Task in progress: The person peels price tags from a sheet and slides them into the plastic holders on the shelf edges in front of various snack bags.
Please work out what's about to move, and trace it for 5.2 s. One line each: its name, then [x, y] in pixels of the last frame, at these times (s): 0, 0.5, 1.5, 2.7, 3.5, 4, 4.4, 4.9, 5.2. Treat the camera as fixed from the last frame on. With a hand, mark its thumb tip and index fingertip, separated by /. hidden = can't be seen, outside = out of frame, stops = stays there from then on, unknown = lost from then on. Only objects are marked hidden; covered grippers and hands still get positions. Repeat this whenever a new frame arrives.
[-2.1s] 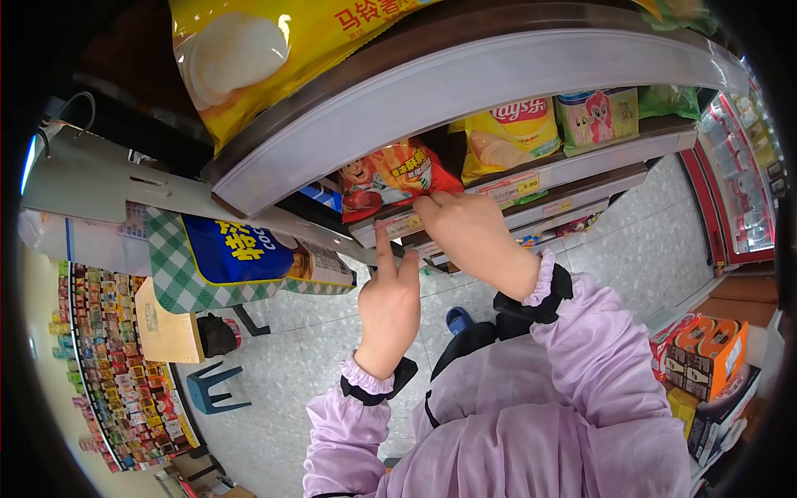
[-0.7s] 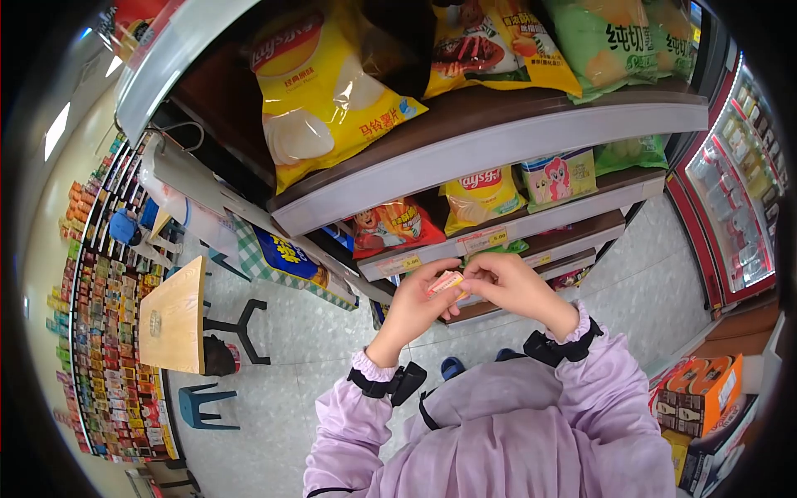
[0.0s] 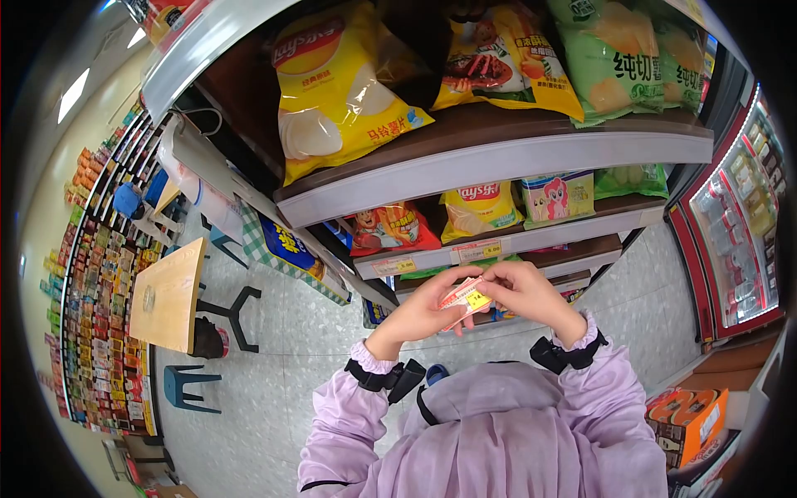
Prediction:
stack of price tags: [461, 295] [461, 295] [471, 298] [476, 295] [455, 289] [499, 254] [560, 228] [603, 197] [607, 196]
14.00 price tag: [470, 300] [469, 298] [479, 297] [493, 297] [471, 292] [534, 273] [592, 237] [616, 204] [618, 206]
left hand: [469, 310]/[480, 271] [469, 303]/[478, 271] [474, 299]/[484, 276] [481, 303]/[488, 286] [452, 296]/[468, 281] [488, 271]/[511, 263] [565, 247]/[571, 238] [598, 218]/[601, 212] [603, 216]/[604, 212]
right hand: [479, 288]/[484, 289] [480, 287]/[483, 286] [493, 284]/[495, 286] [507, 290]/[509, 286] [487, 290]/[487, 284] [550, 266]/[548, 263] [605, 231]/[601, 227] [626, 211]/[623, 204] [630, 210]/[626, 204]

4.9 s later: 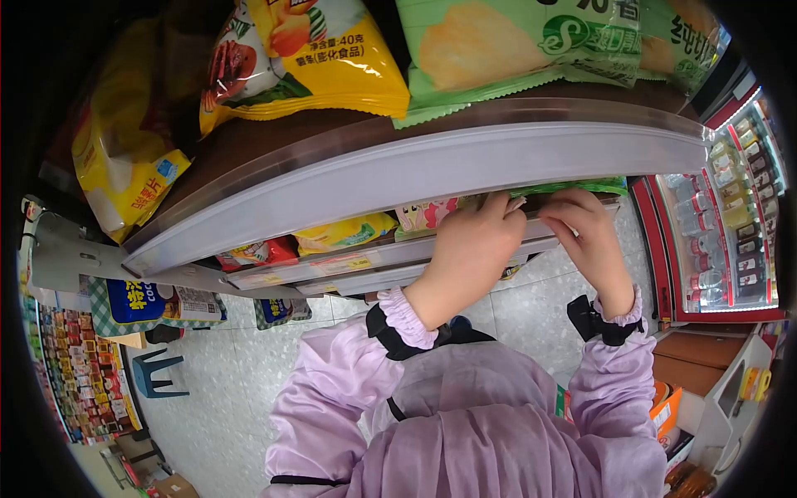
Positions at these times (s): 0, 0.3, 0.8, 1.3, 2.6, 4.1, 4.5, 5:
stack of price tags: [514, 202] [523, 199] [524, 193] [535, 195] hidden [464, 263] [413, 284] [376, 290]
14.00 price tag: [533, 214] [538, 213] [550, 211] [554, 214] [553, 225] [544, 228] stops
8.00 price tag: hidden hidden hidden hidden hidden [471, 270] [419, 292] [383, 298]
left hand: [502, 233]/[507, 225] [513, 228]/[515, 223] [522, 218]/[515, 218] [531, 219]/[526, 213] [519, 232]/[525, 224] [472, 282]/[471, 211] [407, 302]/[430, 243] [366, 309]/[391, 259]
right hand: [550, 223]/[546, 214] [559, 218]/[554, 211] [580, 227]/[580, 215] [573, 231]/[571, 218] [577, 223]/[567, 210] [496, 265]/[493, 261] [432, 279]/[442, 281] [402, 288]/[410, 289]

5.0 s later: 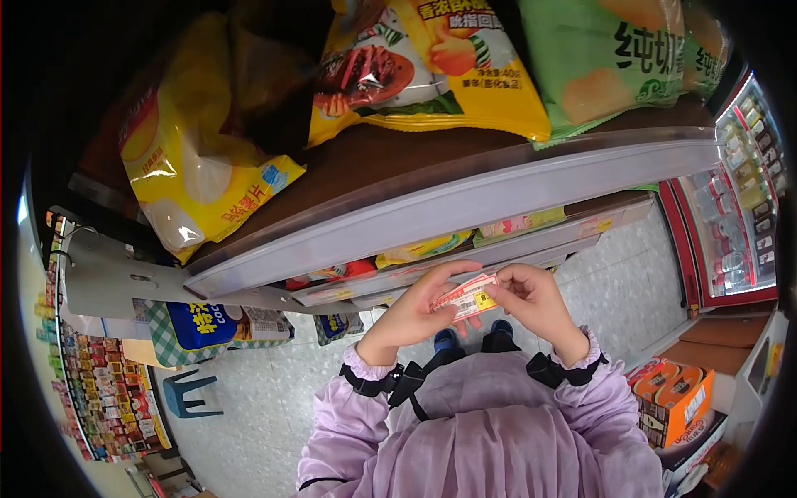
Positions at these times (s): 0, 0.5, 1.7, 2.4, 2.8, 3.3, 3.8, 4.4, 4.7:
stack of price tags: [464, 294] [444, 293] [424, 305] [414, 310] [399, 315] [393, 324] [373, 326] [324, 339] [293, 320]
8.00 price tag: [472, 300] [452, 300] [434, 311] [426, 314] [413, 316] [409, 324] [402, 322] [322, 257] [288, 230]
left hand: [459, 311]/[480, 263] [430, 314]/[455, 267] [406, 321]/[435, 284] [397, 325]/[426, 291] [384, 329]/[413, 297] [388, 324]/[412, 305] [369, 328]/[388, 308] [311, 343]/[322, 325] [281, 324]/[279, 312]
right hand: [487, 289]/[492, 290] [467, 288]/[469, 289] [449, 303]/[452, 302] [444, 308]/[442, 303] [420, 314]/[425, 310] [408, 327]/[416, 316] [398, 325]/[404, 312] [317, 280]/[316, 267] [286, 255]/[279, 241]

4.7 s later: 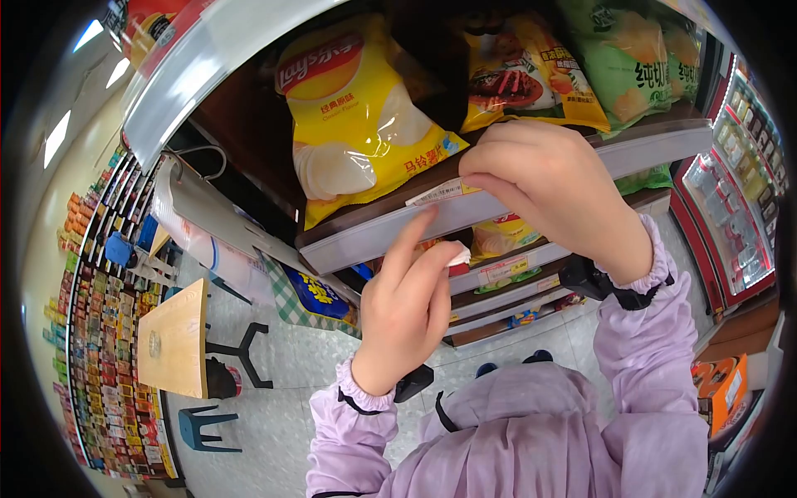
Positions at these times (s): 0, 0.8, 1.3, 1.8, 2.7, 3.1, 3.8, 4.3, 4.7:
stack of price tags: [460, 258] [463, 248] [458, 256] [449, 263] [483, 289] [486, 288] [486, 290] [501, 291] [516, 278]
8.00 price tag: [442, 193] [435, 214] [422, 225] [424, 222] stops
5.00 price tag: hidden hidden hidden hidden [489, 292] [493, 290] [493, 292] [506, 295] [524, 279]
left hand: [439, 270]/[453, 246] [440, 261]/[457, 240] [431, 271]/[455, 249] [432, 270]/[445, 247] [485, 299]/[493, 262] [492, 296]/[498, 266] [489, 297]/[492, 272] [500, 291]/[509, 272] [513, 282]/[520, 259]
right hand: [486, 181]/[484, 170] [453, 195]/[455, 184] [461, 215]/[447, 200] [473, 213]/[457, 199] [504, 282]/[505, 281] [507, 278]/[505, 278] [504, 284]/[502, 283] [513, 285]/[515, 280] [536, 266]/[538, 260]

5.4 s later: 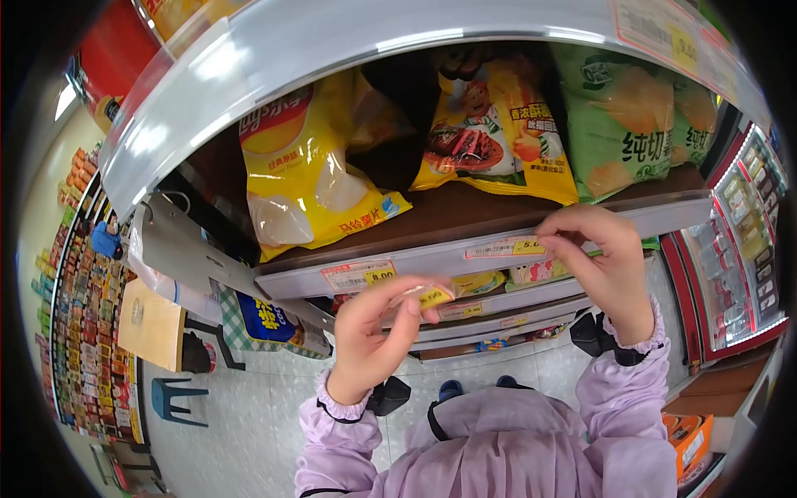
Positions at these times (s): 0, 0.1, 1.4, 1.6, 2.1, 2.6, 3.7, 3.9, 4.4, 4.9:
stack of price tags: [431, 296] [442, 278] [469, 249] [474, 251] [475, 260] [474, 272] [481, 291] [479, 294] [463, 330] [441, 339]
5.00 price tag: [506, 247] [500, 242] [505, 228] [508, 232] [491, 236] [496, 248] stops
left hand: [419, 305]/[432, 279] [426, 290]/[445, 260] [428, 272]/[469, 233] [431, 280]/[473, 237] [430, 291]/[472, 251] [430, 298]/[467, 263] [435, 310]/[473, 283] [439, 306]/[477, 283] [465, 332]/[483, 314] [443, 346]/[456, 304]
right hand: [548, 240]/[546, 232] [544, 232]/[543, 223] [540, 255]/[541, 234] [541, 256]/[542, 235] [527, 229]/[522, 210] [536, 248]/[521, 231] [541, 261]/[529, 233] [544, 260]/[533, 232] [510, 320]/[506, 295] [463, 330]/[468, 323]

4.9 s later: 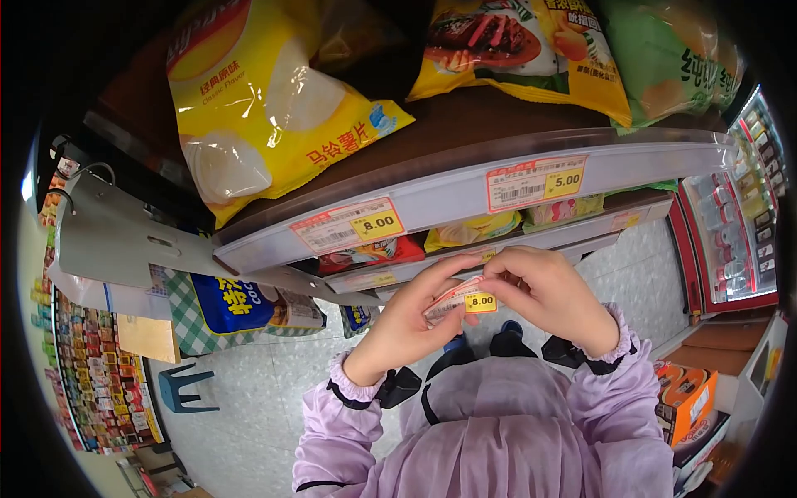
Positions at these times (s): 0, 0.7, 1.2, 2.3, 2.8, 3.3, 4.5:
stack of price tags: [458, 300] [435, 305] [427, 302] [435, 310] [460, 307] [507, 290] [527, 300]
left hand: [461, 309]/[473, 254] [435, 317]/[444, 271] [426, 312]/[433, 269] [438, 322]/[452, 295] [462, 315]/[478, 278] [506, 300]/[522, 275] [517, 301]/[528, 286]
right hand: [486, 287]/[492, 278] [459, 299]/[464, 291] [450, 305]/[460, 295] [452, 312]/[460, 301] [475, 308]/[479, 299] [535, 286]/[540, 277] [557, 297]/[557, 286]

